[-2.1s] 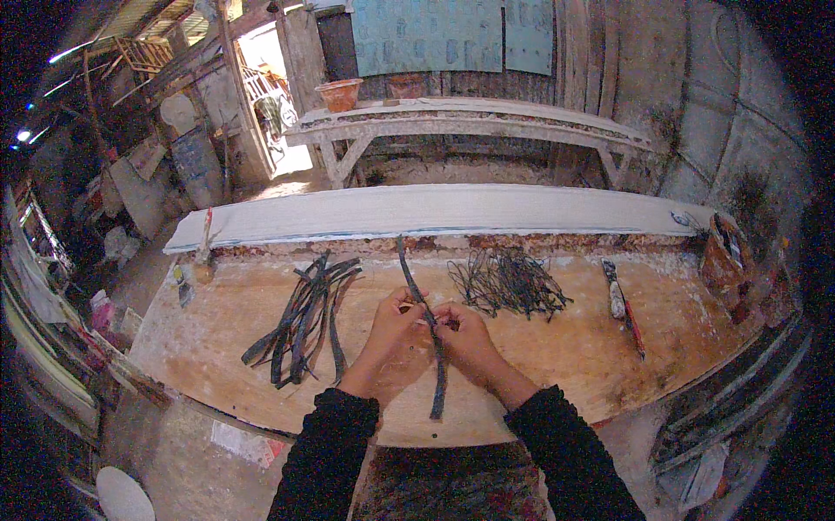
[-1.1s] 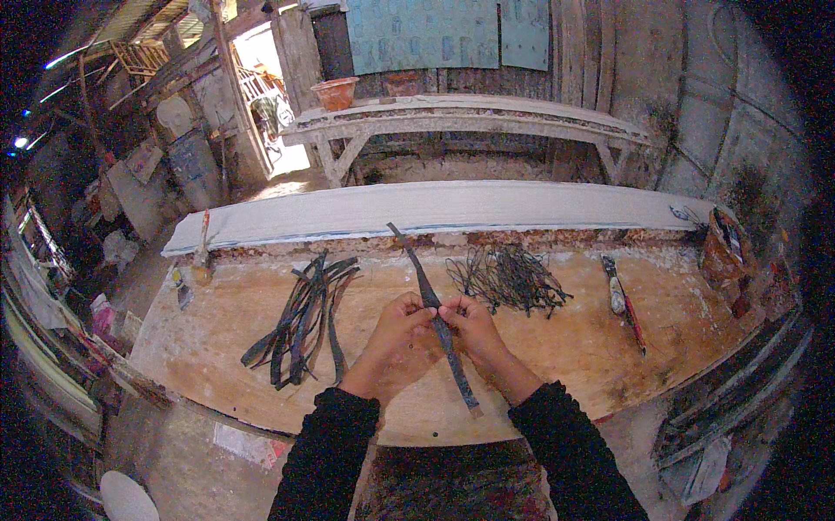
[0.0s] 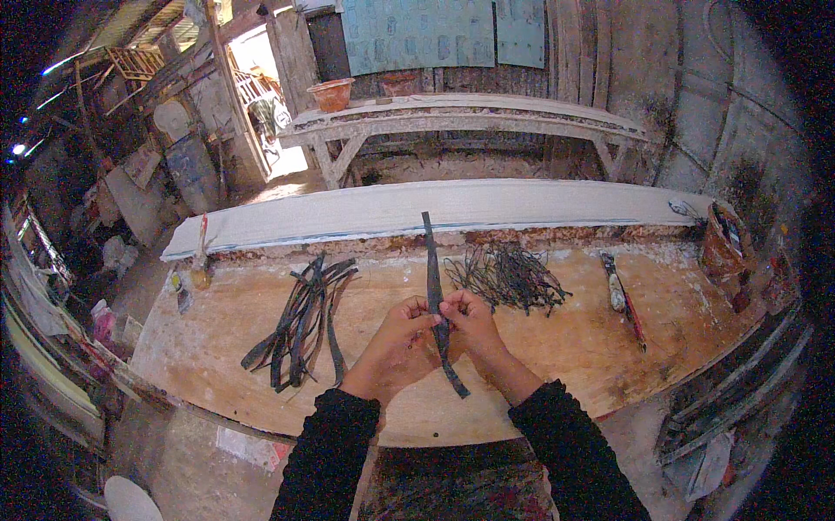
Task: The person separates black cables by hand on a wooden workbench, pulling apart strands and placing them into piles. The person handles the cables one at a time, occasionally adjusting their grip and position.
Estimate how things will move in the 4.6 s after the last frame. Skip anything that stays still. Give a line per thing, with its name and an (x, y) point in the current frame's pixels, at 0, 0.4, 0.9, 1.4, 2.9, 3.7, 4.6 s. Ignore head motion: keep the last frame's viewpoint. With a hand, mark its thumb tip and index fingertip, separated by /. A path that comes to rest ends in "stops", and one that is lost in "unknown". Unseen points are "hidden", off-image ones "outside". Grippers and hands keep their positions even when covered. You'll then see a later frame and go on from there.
wide flat black cable strip: (436, 310) (437, 307) (433, 308) (432, 307) (343, 281) (258, 303) (403, 294)
thin curved black cable strand: hidden hidden hidden hidden (432, 312) (540, 273) (446, 310)
left hand: (439, 313)/(437, 308) (434, 310)/(426, 313) (430, 306)/(423, 308) (435, 309)/(434, 309) (329, 271)/(335, 268) (246, 293)/(253, 293) (411, 296)/(411, 297)
right hand: (441, 306)/(443, 307) (443, 305)/(444, 304) (439, 313)/(441, 310) (440, 312)/(440, 311) (452, 318)/(458, 318) (534, 268)/(531, 274) (444, 309)/(449, 312)

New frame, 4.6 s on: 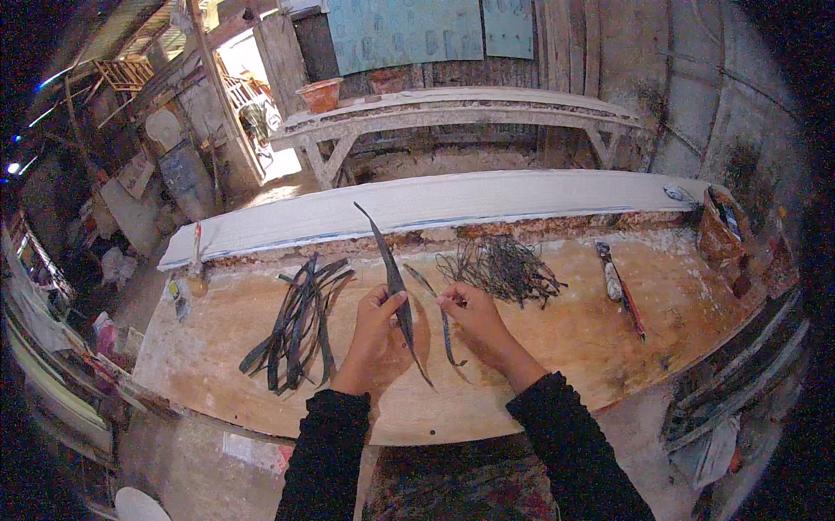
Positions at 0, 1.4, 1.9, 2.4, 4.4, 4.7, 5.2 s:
wide flat black cable strip: (397, 292) (393, 293) (432, 307) (432, 307) (255, 315) (311, 279) (391, 290)
thin curved black cable strand: (441, 306) (418, 272) stops
thin black cable strand: hidden hidden hidden hidden (498, 301) (483, 309) (438, 292)
left hand: (404, 294)/(404, 295) (397, 292)/(397, 294) (435, 316)/(433, 310) (431, 311)/(431, 309) (243, 302)/(248, 299) (297, 274)/(300, 277) (390, 286)/(389, 293)
right hand: (439, 306)/(444, 308) (452, 301)/(455, 297) (437, 308)/(436, 308) (439, 311)/(442, 312) (508, 268)/(506, 274) (478, 279)/(482, 286) (448, 302)/(449, 286)

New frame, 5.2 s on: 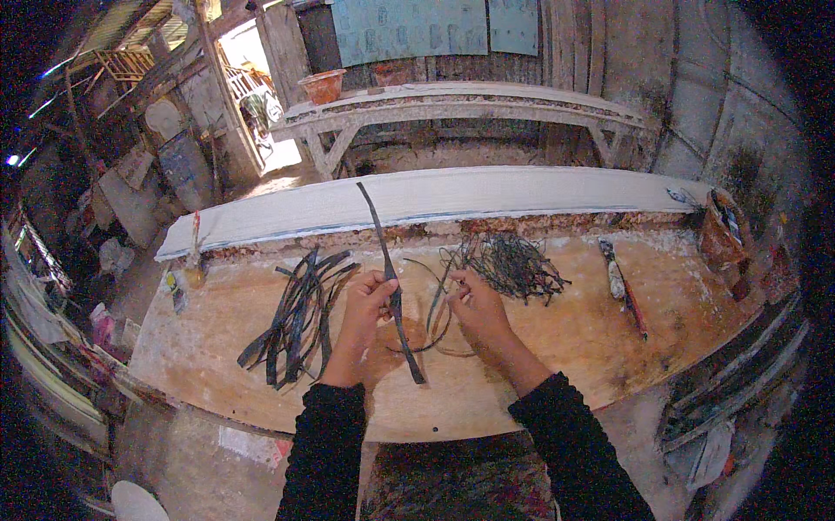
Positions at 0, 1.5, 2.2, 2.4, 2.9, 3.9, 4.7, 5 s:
wide flat black cable strip: (393, 284) (367, 280) (432, 300) (437, 303) (439, 304) (288, 288) (398, 276) (398, 276)
thin curved black cable strand: (449, 313) (449, 313) (449, 313) (449, 313) (449, 313) (449, 313) (450, 311) (415, 301)
narrow flat black cable strand: hidden hidden hidden hidden hidden (557, 257) (480, 293) (462, 325)
left hand: (393, 279)/(390, 287) (362, 268)/(360, 274) (431, 303)/(430, 301) (436, 307)/(435, 304) (435, 309)/(432, 307) (280, 265)/(288, 270) (414, 354)/(413, 343) (405, 315)/(400, 312)
right hand: (450, 297)/(452, 281) (430, 309)/(428, 308) (439, 303)/(440, 301) (442, 305)/(443, 305) (437, 310)/(446, 310) (538, 253)/(535, 255) (477, 279)/(480, 281) (459, 309)/(459, 299)

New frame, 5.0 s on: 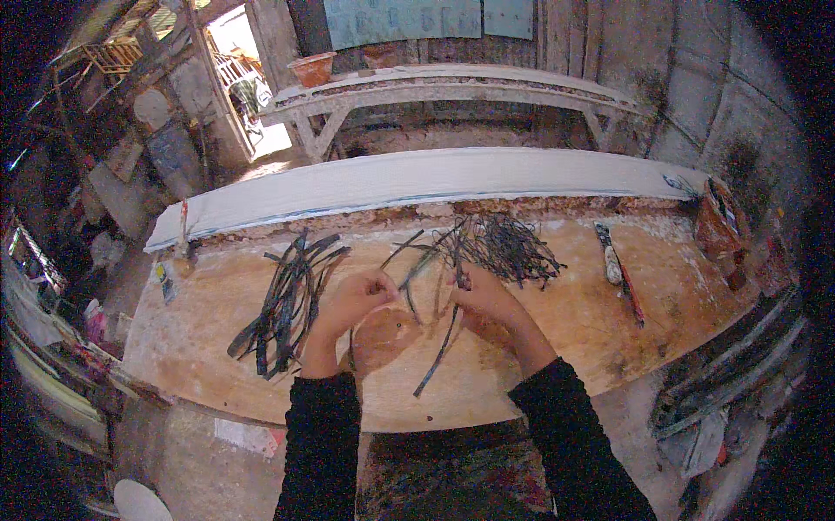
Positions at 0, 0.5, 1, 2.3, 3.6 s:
thin curved black cable strand: (407, 285) (394, 272) (463, 291) (425, 270) (422, 266)
thin black cable strand: (429, 257) (417, 260) (423, 257) (432, 253) (435, 240)
narrow flat black cable strand: (455, 310) (445, 324) stops
left hand: (396, 299)/(391, 297) (377, 289)/(377, 287) (408, 289)/(411, 260) (408, 281)/(408, 267) (413, 287)/(414, 286)
right hand: (452, 292)/(453, 282) (431, 291)/(437, 267) (437, 282)/(435, 295) (441, 285)/(446, 287) (497, 238)/(496, 235)

